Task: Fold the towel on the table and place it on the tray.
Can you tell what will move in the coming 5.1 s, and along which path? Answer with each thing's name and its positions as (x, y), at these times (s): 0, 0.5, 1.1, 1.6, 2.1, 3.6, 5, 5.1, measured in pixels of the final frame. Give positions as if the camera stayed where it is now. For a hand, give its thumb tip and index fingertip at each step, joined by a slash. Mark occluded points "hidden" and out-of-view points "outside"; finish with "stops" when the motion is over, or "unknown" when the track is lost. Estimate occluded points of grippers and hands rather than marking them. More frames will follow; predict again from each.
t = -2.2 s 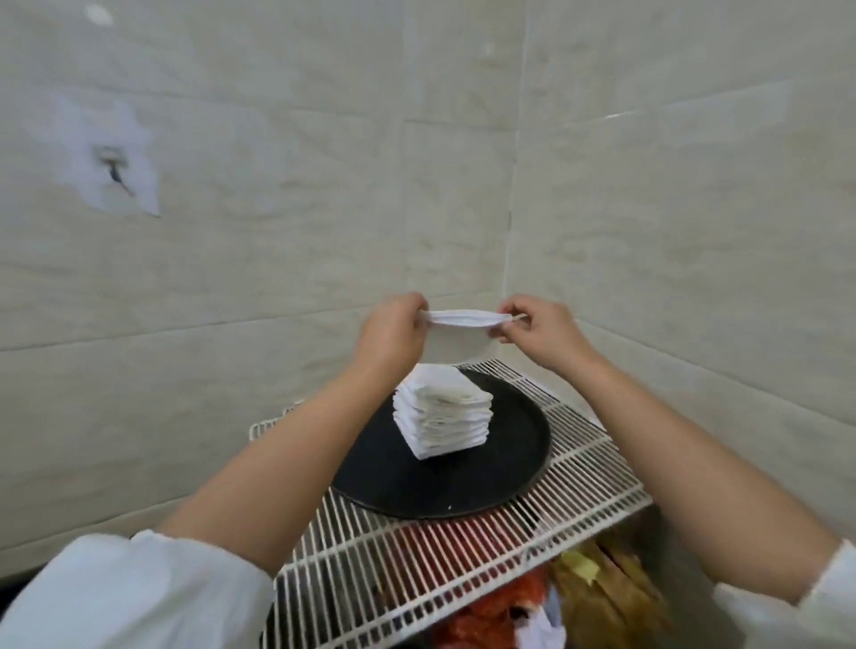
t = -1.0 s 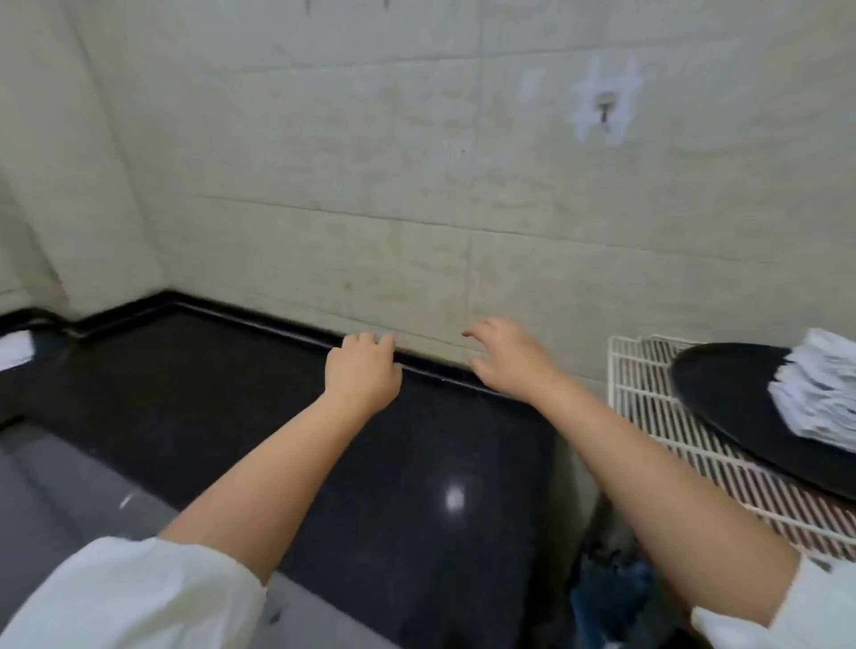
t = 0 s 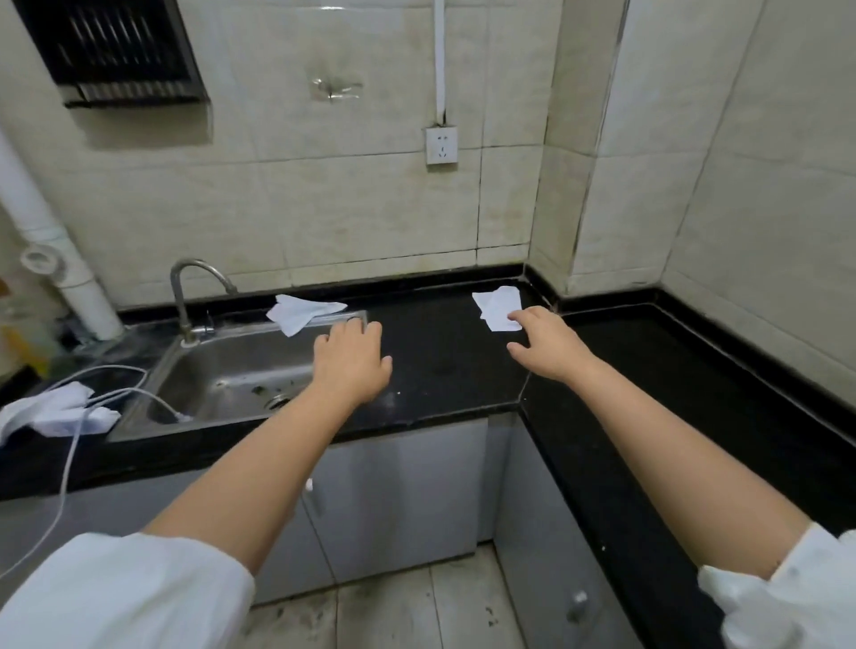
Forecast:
white towel: (499, 306) (499, 306) (500, 317) (503, 339) (508, 386) (678, 544) (694, 524) (696, 526)
left hand: (387, 354)/(371, 334) (428, 276)/(427, 265) (459, 315)/(458, 311) (494, 322)/(495, 329) (492, 373)/(486, 386) (662, 458)/(659, 463) (606, 470)/(624, 466) (652, 464)/(672, 459)
right hand: (508, 345)/(509, 315) (505, 301)/(513, 295) (518, 320)/(519, 326) (511, 323)/(510, 327) (519, 380)/(516, 382) (794, 594)/(783, 591) (740, 598)/(760, 603) (744, 586)/(769, 608)

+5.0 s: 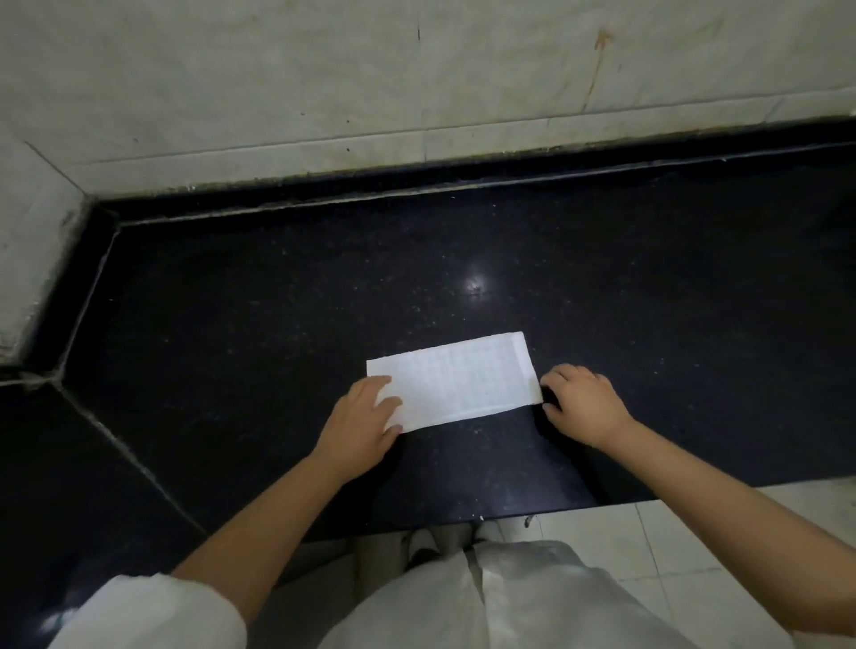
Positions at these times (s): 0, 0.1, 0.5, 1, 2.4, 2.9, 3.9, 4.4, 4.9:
white towel: (455, 381) (458, 382) (459, 382) (399, 362) (419, 380) outside outside outside outside
left hand: (387, 456)/(386, 428) (399, 399)/(394, 369) (413, 391)/(384, 356) (340, 394)/(306, 363) (424, 421)/(412, 422) outside/(851, 411) outside outside outside
right hand: (545, 401)/(541, 381) (536, 390)/(545, 377) (531, 395)/(528, 399) (398, 391)/(391, 397) (452, 398)/(452, 407) outside outside outside outside

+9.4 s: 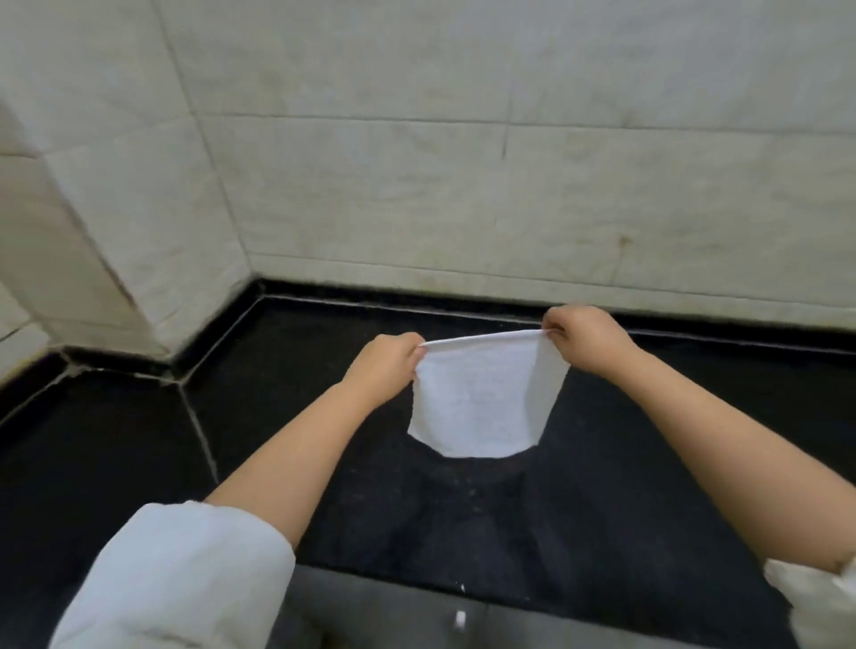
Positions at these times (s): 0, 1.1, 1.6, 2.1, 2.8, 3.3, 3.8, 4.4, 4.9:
white towel: (484, 393) (517, 473) (516, 463) (508, 448) (511, 452) (473, 445) (471, 450) (473, 454) (497, 457)
left hand: (419, 345)/(420, 357) (456, 431)/(449, 436) (441, 469)/(448, 449) (436, 483)/(438, 481) (465, 451)/(452, 420) (404, 447)/(397, 422) (445, 436)/(435, 419) (444, 418)/(440, 404) (472, 496)/(481, 483)
right hand: (553, 324)/(546, 324) (575, 436)/(567, 440) (575, 430)/(568, 432) (595, 490)/(586, 485) (572, 469)/(573, 473) (451, 500)/(453, 488) (508, 503)/(497, 485) (509, 521)/(495, 491) (529, 478)/(522, 483)

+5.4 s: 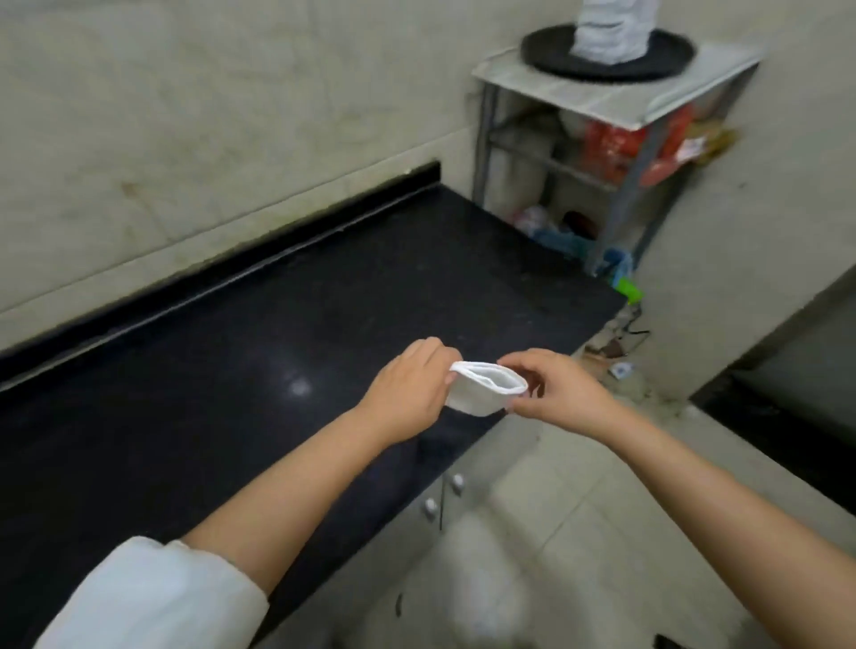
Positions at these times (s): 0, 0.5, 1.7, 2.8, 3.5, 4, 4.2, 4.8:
white towel: (483, 388) (731, 181) outside hidden hidden hidden hidden hidden
left hand: (458, 371)/(453, 365) (735, 143)/(686, 161) outside outside unknown
right hand: (502, 403)/(488, 371) (778, 155)/(765, 156) (660, 4)/(652, 8) (715, 436)/(647, 454) unknown

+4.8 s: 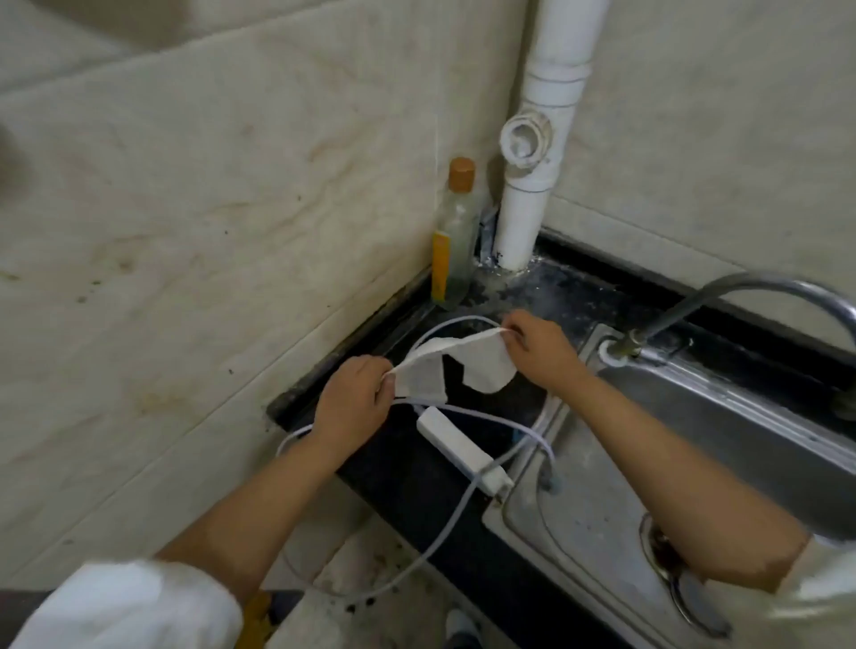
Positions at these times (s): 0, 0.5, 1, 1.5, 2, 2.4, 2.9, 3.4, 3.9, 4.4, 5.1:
white towel: (452, 364) outside hidden hidden hidden hidden hidden hidden hidden hidden hidden
left hand: (391, 379)/(385, 393) outside unknown
right hand: (506, 328)/(504, 333) outside unknown

